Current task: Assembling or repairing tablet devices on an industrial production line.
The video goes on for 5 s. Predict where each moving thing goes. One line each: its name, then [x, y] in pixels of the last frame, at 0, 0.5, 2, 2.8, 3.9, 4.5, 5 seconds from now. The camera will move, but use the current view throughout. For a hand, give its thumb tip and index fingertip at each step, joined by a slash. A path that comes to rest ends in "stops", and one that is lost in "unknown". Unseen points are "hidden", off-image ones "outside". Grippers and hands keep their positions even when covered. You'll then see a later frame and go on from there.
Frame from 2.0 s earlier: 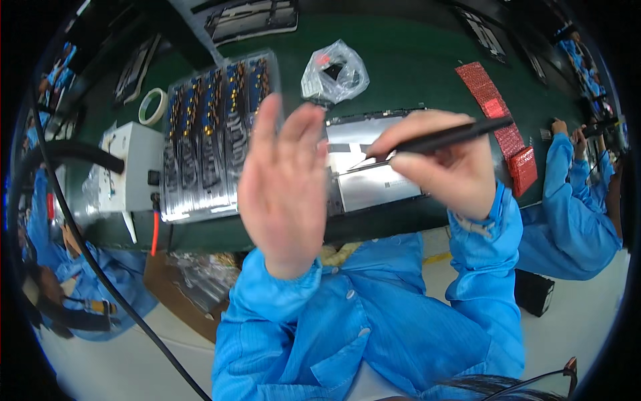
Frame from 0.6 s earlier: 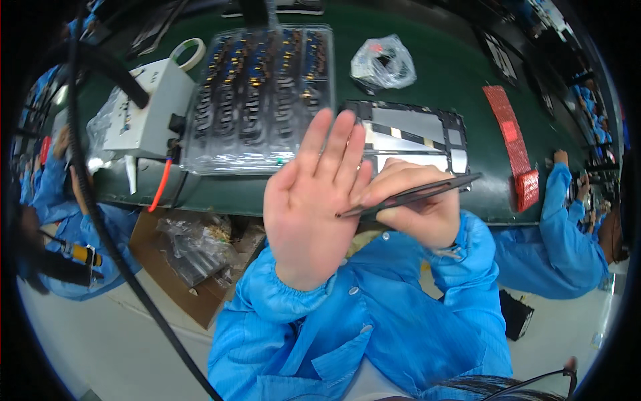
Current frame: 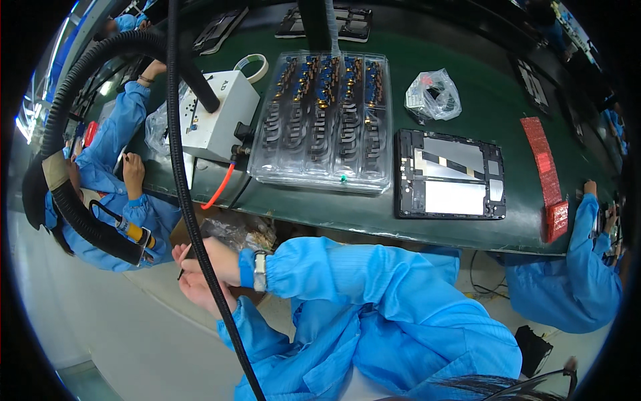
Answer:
black tweezers: [183, 269] [192, 239] [486, 146] [484, 148] [535, 223] [509, 246] [476, 257]
left hand: [180, 271]/[176, 247] [183, 274]/[176, 254] [446, 160]/[454, 136] [447, 164]/[452, 124] [369, 96]/[373, 88] [342, 76]/[346, 72] [378, 126]/[390, 111]
right hand: [184, 264]/[184, 268] [174, 254]/[175, 258] [471, 150]/[467, 140] [472, 152]/[468, 141] [524, 216]/[527, 202] [501, 233]/[503, 224] [456, 240]/[455, 234]

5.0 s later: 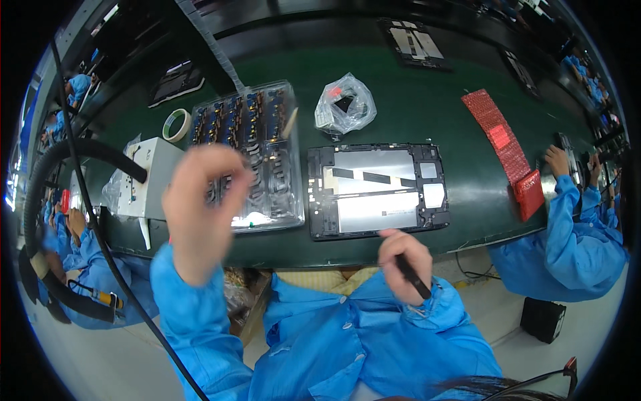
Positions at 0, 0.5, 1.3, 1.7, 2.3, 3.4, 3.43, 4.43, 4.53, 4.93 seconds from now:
black tweezers: [411, 274] [401, 245] [363, 275] [358, 283] [366, 263] [401, 276] [399, 283] [400, 285] [401, 285] [459, 248]
flex cable with small circuit board: [272, 142] [304, 172] [347, 213] [338, 223] [335, 240] [351, 246] [350, 247] [369, 246] [368, 250] [430, 208]
left hand: [244, 178]/[244, 162] [358, 263]/[367, 255] [334, 240]/[343, 228] [321, 253]/[329, 240] [181, 304]/[176, 302] [343, 247]/[341, 230] [344, 246]/[341, 230] [239, 227]/[239, 220] [242, 230]/[242, 223] [287, 235]/[283, 195]
right hand: [384, 259]/[377, 255] [367, 236]/[357, 225] [347, 250]/[347, 232] [337, 261]/[333, 242] [334, 255]/[321, 242] [346, 256]/[348, 239] [346, 255]/[349, 240] [365, 249]/[370, 245] [366, 249]/[372, 245] [423, 215]/[424, 206]

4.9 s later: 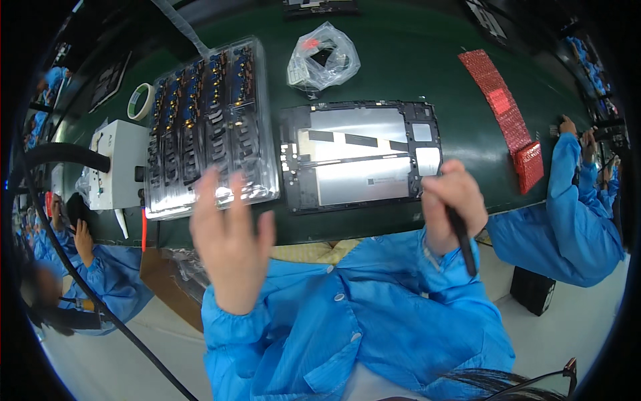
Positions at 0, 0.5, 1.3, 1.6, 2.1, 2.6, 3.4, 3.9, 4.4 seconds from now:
black tweezers: [460, 234] [403, 142] [413, 148] [439, 147] [446, 137] [445, 131] [437, 122] [466, 117] [377, 138]
open-backed tablet: [361, 155] [361, 155] [361, 155] [361, 155] [361, 155] [361, 155] [361, 155] [361, 155] [351, 168]
flex cable with small circuit board: [425, 182] [369, 116] [377, 123] [406, 140] [405, 127] [408, 127] [404, 126] [393, 120] hidden
left hand: [259, 214]/[248, 172] [357, 143]/[346, 112] [350, 146]/[353, 94] [349, 150]/[359, 107] [346, 155]/[359, 117] [343, 153]/[357, 128] [369, 160]/[379, 131] [371, 194]/[378, 149] [340, 233]/[362, 221]
right hand: [416, 191]/[419, 182] [385, 115]/[377, 103] [398, 128]/[389, 109] [424, 150]/[423, 132] [427, 133]/[427, 116] [431, 130]/[429, 119] [425, 124]/[424, 112] [444, 104]/[431, 84] [386, 127]/[360, 109]

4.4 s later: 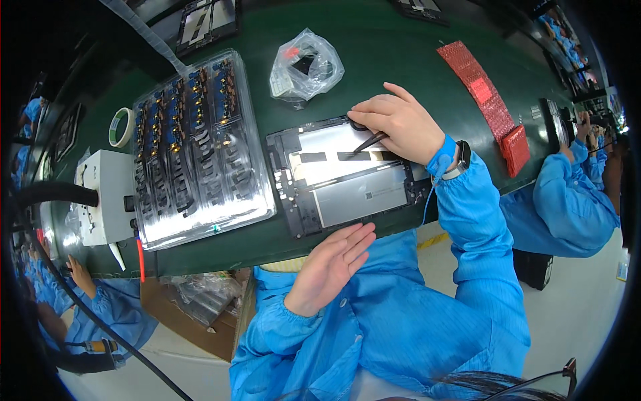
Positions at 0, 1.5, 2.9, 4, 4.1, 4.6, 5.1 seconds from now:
black tweezers: [371, 141] [521, 81] [358, 119] hidden hidden hidden hidden
open-backed tablet: [349, 173] [486, 172] [342, 172] [428, 143] [429, 101] outside [189, 9]
left hand: [344, 239]/[363, 224] [430, 208]/[468, 188] [359, 199]/[362, 180] [362, 252]/[359, 198] [376, 242]/[385, 208] [415, 251]/[421, 249] [416, 267]/[422, 260]
right hand: [378, 129]/[352, 113] [508, 83]/[514, 56] [372, 119]/[350, 108] [494, 158]/[484, 157] [497, 134]/[490, 136] outside [277, 3]/[287, 8]

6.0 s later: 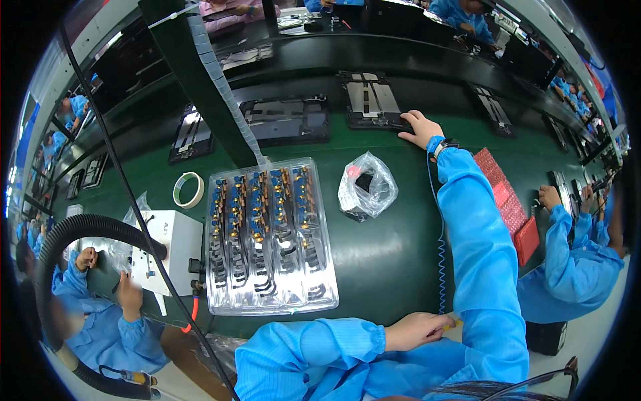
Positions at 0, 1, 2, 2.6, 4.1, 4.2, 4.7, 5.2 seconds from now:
black tweezers: hidden hidden [425, 302] [491, 272] [388, 184] [392, 182] [378, 179] [390, 172]
open-backed tablet: [374, 101] [473, 130] [410, 263] [403, 253] stops
left hand: [440, 334]/[451, 323] [437, 328]/[447, 325] [353, 337]/[359, 328] [386, 334]/[388, 303] [397, 247]/[383, 217] stops
right hand: [399, 133]/[400, 116] [515, 156]/[516, 139] [422, 286]/[428, 270] [475, 256]/[471, 250] [373, 189]/[371, 182] [376, 187]/[374, 179] [367, 185]/[365, 177] [372, 179]/[369, 173]

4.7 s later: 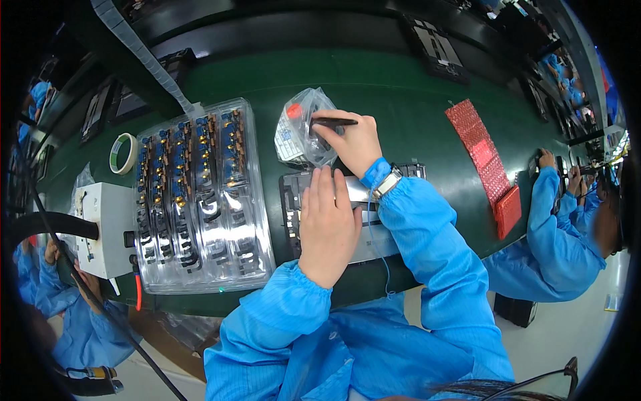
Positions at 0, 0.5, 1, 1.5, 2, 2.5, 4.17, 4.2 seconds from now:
black tweezers: [334, 121] [348, 113] [346, 119] [370, 125] [395, 256] [392, 306] [367, 317] [367, 317]
tiny black ring: hidden hidden hidden hidden [329, 263] [313, 289] [304, 323] [304, 323]
left hand: [353, 208]/[338, 173] [349, 205]/[340, 168] [347, 195]/[332, 161] [347, 186]/[320, 144] [284, 219]/[329, 176] [285, 252]/[317, 212] [263, 276]/[316, 230] unknown
right hand: [318, 129]/[316, 118] [324, 121]/[321, 113] [325, 124]/[323, 114] [346, 137]/[340, 126] [357, 275]/[349, 255] [354, 314]/[344, 300] [338, 327]/[327, 312] [338, 328]/[327, 314]

